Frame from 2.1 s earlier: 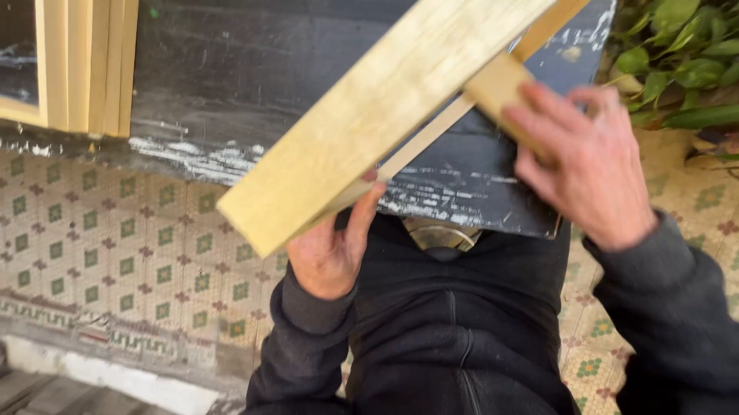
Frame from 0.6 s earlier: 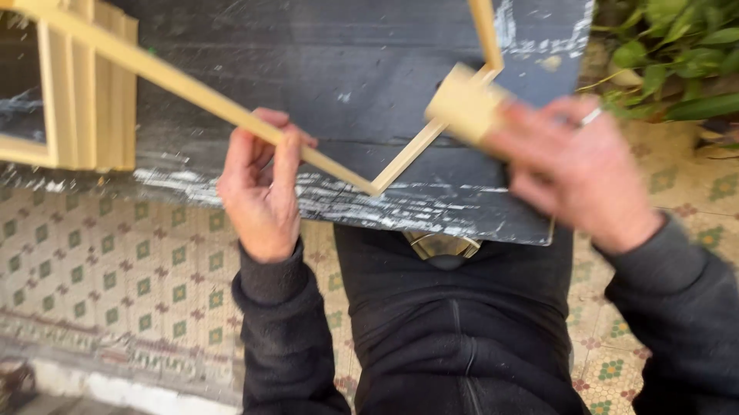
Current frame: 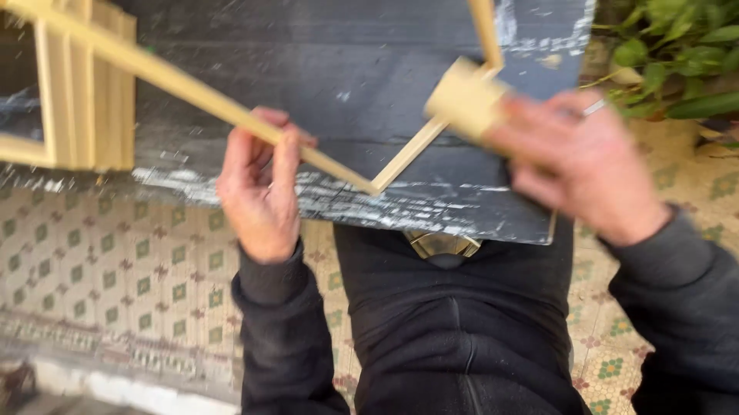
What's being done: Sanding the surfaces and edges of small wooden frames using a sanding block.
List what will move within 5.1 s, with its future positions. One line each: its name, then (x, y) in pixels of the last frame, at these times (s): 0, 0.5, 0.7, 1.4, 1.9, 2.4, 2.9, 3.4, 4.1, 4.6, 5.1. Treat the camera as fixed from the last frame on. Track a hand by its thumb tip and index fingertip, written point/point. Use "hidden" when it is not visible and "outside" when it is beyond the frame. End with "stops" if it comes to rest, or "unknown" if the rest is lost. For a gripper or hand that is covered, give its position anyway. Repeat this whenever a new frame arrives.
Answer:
light wooden rectangular frame: (335, 98) (338, 107) (351, 107) (361, 137) (349, 150) (354, 151) (362, 149) (360, 137) (361, 114) (346, 81) (350, 115)
tan sanding block: (502, 124) (433, 153) (494, 115) (478, 133) (427, 203) (437, 175) (444, 182) (425, 185) (568, 149) (519, 198) (414, 151)
left hand: (291, 128)/(285, 117) (288, 130)/(280, 118) (292, 130)/(280, 117) (300, 137)/(279, 119) (297, 143)/(276, 123) (302, 145)/(283, 124) (304, 138)/(279, 118) (301, 136)/(279, 115) (319, 137)/(291, 116) (326, 120)/(304, 100) (312, 126)/(278, 104)
right hand: (512, 168)/(487, 128) (468, 197)/(437, 157) (484, 179)/(452, 136) (465, 184)/(444, 147) (443, 220)/(422, 190) (431, 210)/(418, 180) (441, 213)/(424, 179) (437, 216)/(422, 181) (574, 200)/(563, 178) (516, 241)/(515, 199) (418, 178)/(399, 144)

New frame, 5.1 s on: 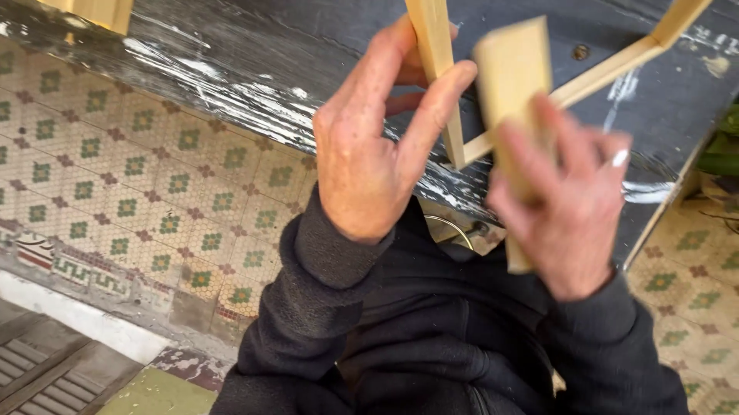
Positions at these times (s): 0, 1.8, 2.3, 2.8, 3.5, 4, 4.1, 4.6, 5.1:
light wooden rectangular frame: (537, 75) (524, 45) outside outside (599, 145) (589, 151) (581, 151) (579, 157) (580, 159)
tan sanding block: (523, 144) outside outside (658, 307) (524, 192) (563, 198) (518, 183) (541, 214) (478, 214)
left hand: (464, 72)/(431, 21) (468, 132)/(448, 78) (487, 170)/(443, 80) (504, 206)/(604, 105) (437, 206)/(435, 167) (440, 203)/(434, 168) (441, 199)/(435, 162) (438, 200)/(434, 165) (444, 199)/(438, 164)
right hand: (507, 176)/(514, 130) outside outside (653, 324)/(702, 256) (507, 228)/(505, 178) (533, 235)/(525, 187) (503, 229)/(497, 185) (523, 248)/(516, 199) (479, 251)/(476, 215)

